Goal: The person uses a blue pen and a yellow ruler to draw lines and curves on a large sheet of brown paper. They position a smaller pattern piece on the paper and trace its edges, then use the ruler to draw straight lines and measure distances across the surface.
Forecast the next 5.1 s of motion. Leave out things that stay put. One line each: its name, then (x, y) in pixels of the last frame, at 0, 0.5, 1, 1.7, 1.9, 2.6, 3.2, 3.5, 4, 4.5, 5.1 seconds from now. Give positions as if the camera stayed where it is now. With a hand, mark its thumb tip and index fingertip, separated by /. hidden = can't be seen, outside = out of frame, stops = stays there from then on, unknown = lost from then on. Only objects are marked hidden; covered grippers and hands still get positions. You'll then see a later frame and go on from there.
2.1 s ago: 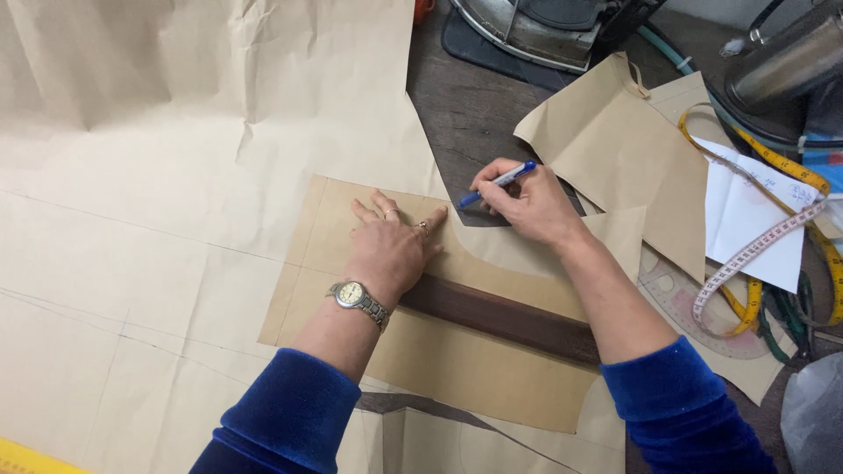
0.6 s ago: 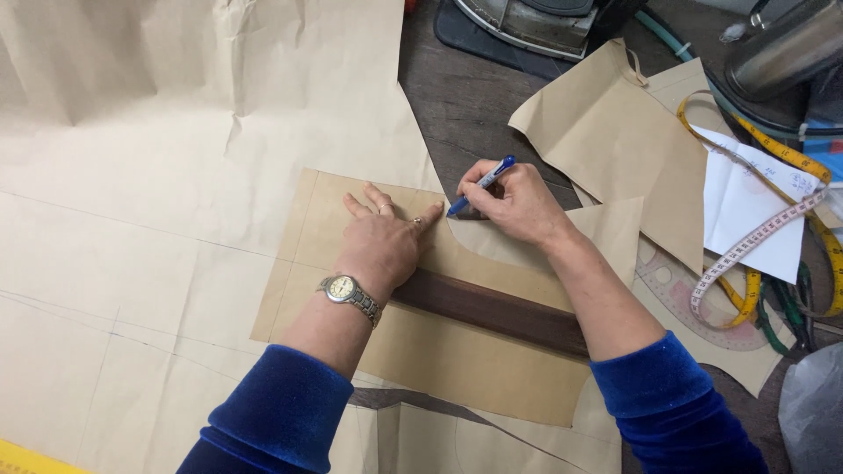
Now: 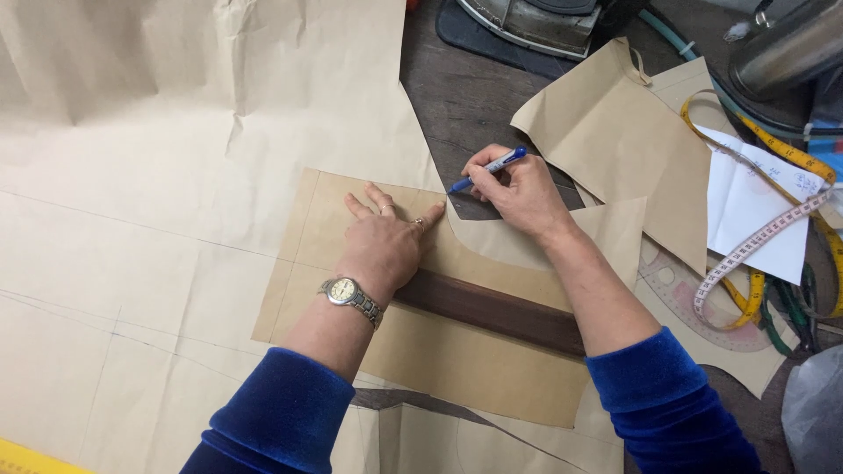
blue and silver pen: (487, 170) (511, 227) (504, 231) (503, 233) (520, 245) (555, 252) (559, 249) (611, 258) (605, 258) (659, 265) (677, 273)
left hand: (428, 242)/(434, 207) (433, 235)/(439, 208) (464, 268)/(452, 249) (481, 277)/(466, 258) (483, 277)/(466, 258) (536, 296)/(496, 276) (550, 298)/(506, 275) (551, 299)/(507, 277) (616, 334)/(551, 301) (627, 333)/(584, 292) (630, 334)/(586, 291)
right hand: (469, 169)/(465, 177) (493, 225)/(483, 224) (489, 230)/(478, 225) (489, 233)/(478, 230) (503, 245)/(493, 243) (533, 255)/(529, 250) (538, 253)/(530, 252) (587, 258)/(581, 260) (581, 260)/(576, 260) (636, 263)/(630, 265) (653, 271)/(644, 269)

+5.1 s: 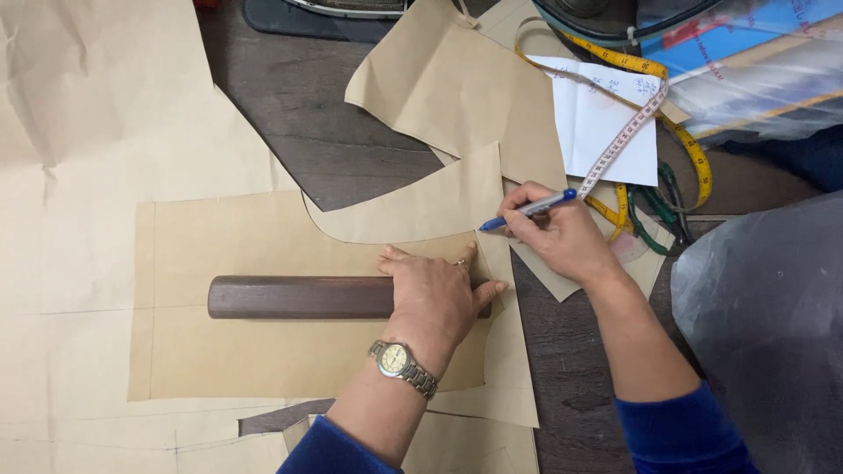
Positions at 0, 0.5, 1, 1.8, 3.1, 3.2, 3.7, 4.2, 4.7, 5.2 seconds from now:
blue and silver pen: (528, 211) (526, 216) (600, 256) (349, 379) outside outside outside outside (113, 338) (150, 212)
left hand: (503, 281)/(466, 250) (503, 280)/(466, 250) (501, 281)/(464, 253) outside outside outside outside outside outside (187, 436)/(149, 419)
right hand: (506, 214)/(500, 215) (506, 219)/(500, 219) (574, 241)/(560, 240) (330, 393)/(306, 372) outside outside outside outside (163, 369)/(109, 388) (172, 255)/(116, 233)

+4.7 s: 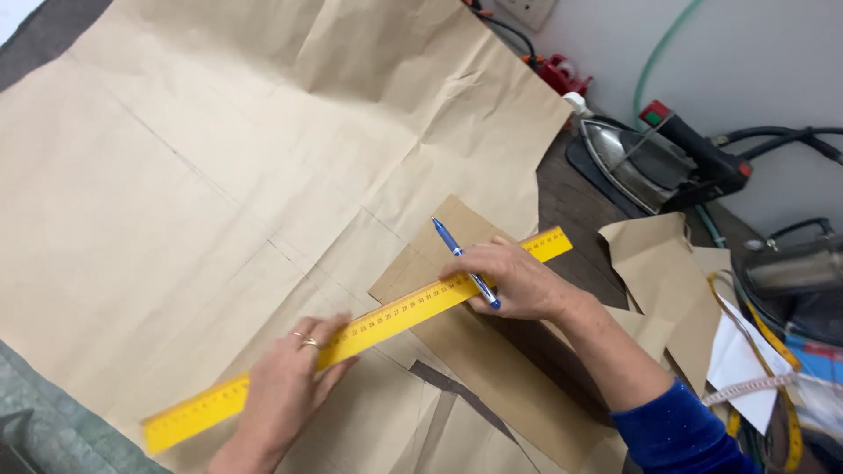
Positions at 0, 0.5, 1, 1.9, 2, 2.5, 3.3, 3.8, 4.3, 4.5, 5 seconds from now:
blue and silver pen: (466, 263) (486, 210) (478, 215) stops
long yellow ruler: (362, 336) (381, 329) (375, 326) (367, 323) stops
left hand: (352, 360)/(346, 316) (390, 343)/(373, 314) (392, 332)/(385, 307) (376, 336)/(383, 313) stops
right hand: (467, 298)/(441, 285) (465, 236)/(460, 206) (454, 248)/(456, 210) stops

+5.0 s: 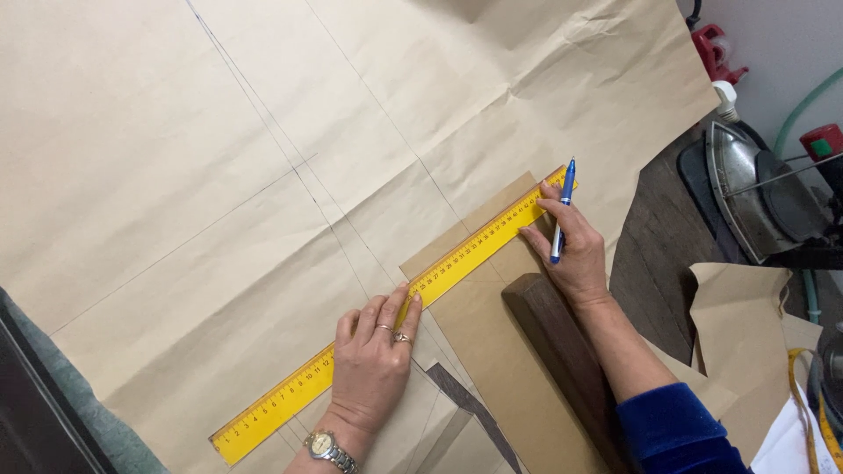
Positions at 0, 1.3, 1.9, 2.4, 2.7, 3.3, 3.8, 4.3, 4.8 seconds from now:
left hand: (402, 319)/(416, 296) (403, 318)/(417, 296) (406, 320)/(418, 296) (403, 320)/(417, 300) (414, 323)/(420, 302) (426, 350)/(439, 320) (420, 341)/(443, 307) (419, 343)/(447, 301) (429, 340)/(452, 296)

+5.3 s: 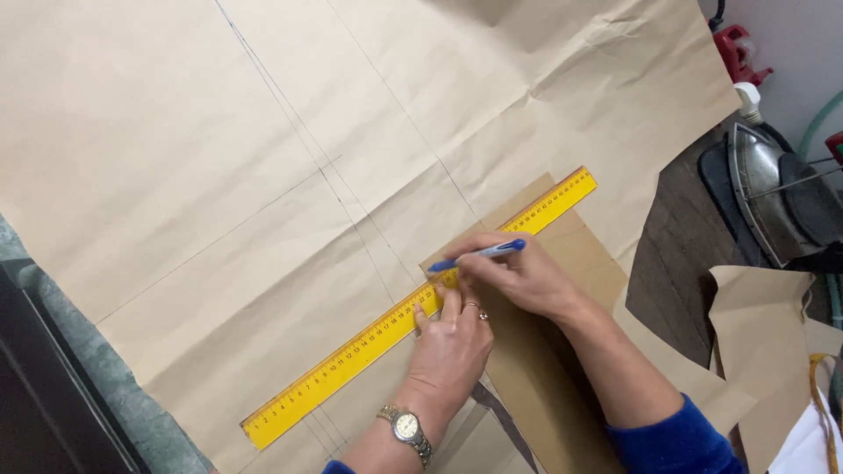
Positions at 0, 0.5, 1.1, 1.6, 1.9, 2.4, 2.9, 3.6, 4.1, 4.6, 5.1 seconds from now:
blue and silver pen: (477, 255) (461, 252) (587, 163) (591, 202) (592, 206) (590, 207) (597, 203) (639, 166) (606, 146) (600, 142) (640, 134)
long yellow ruler: (424, 303) (425, 303) (422, 309) (439, 291) (451, 286) (464, 275) (474, 269) (469, 270) stops
left hand: (463, 329)/(469, 314) (463, 334)/(469, 324) (470, 319)/(474, 282) (479, 307)/(487, 280) (509, 293)/(494, 283) (550, 252)/(533, 233) (550, 241)/(540, 217) (548, 240)/(546, 217) stops
right hand: (458, 260)/(439, 261) (434, 261)/(434, 267) (571, 154)/(555, 159) (568, 202)/(564, 186) (565, 206)/(571, 193) (567, 205)/(567, 192) (574, 197)/(572, 189) (621, 156)/(599, 153) (586, 140)/(575, 165) (577, 140)/(570, 161) (614, 133)/(608, 150)

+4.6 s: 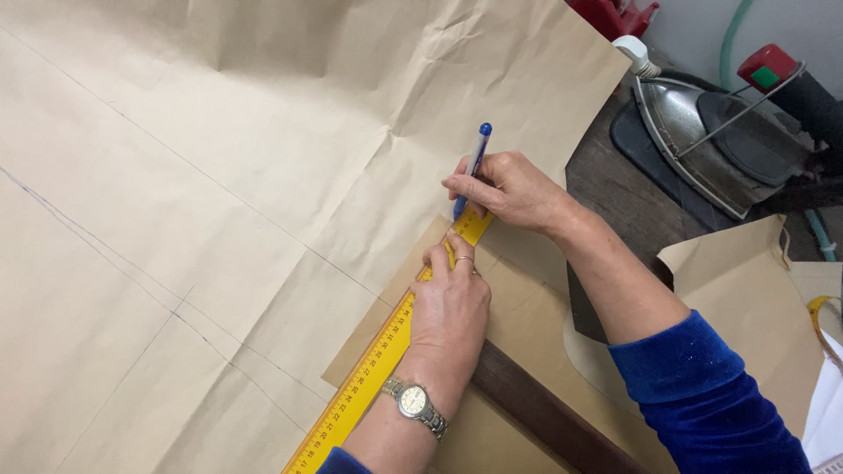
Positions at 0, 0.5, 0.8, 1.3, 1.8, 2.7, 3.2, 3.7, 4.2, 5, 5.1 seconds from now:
blue and silver pen: (472, 171) (505, 156) (654, 296) outside outside outside outside (376, 473) stops
long yellow ruler: (377, 361) (377, 365) (364, 370) (380, 363) (334, 380) (119, 343) (88, 380) (30, 418) stops
left hand: (461, 292)/(455, 267) (463, 290)/(455, 264) (462, 283)/(457, 258) outside/(280, 438) outside outside outside (205, 394)/(238, 353) (223, 375)/(257, 334) (223, 374)/(246, 333) (223, 374)/(246, 333)
right hand: (443, 180)/(450, 200) (474, 164)/(480, 181) (613, 275)/(597, 251) outside outside (340, 468)/(375, 437) (349, 473)/(370, 443) (334, 466)/(364, 436) stops

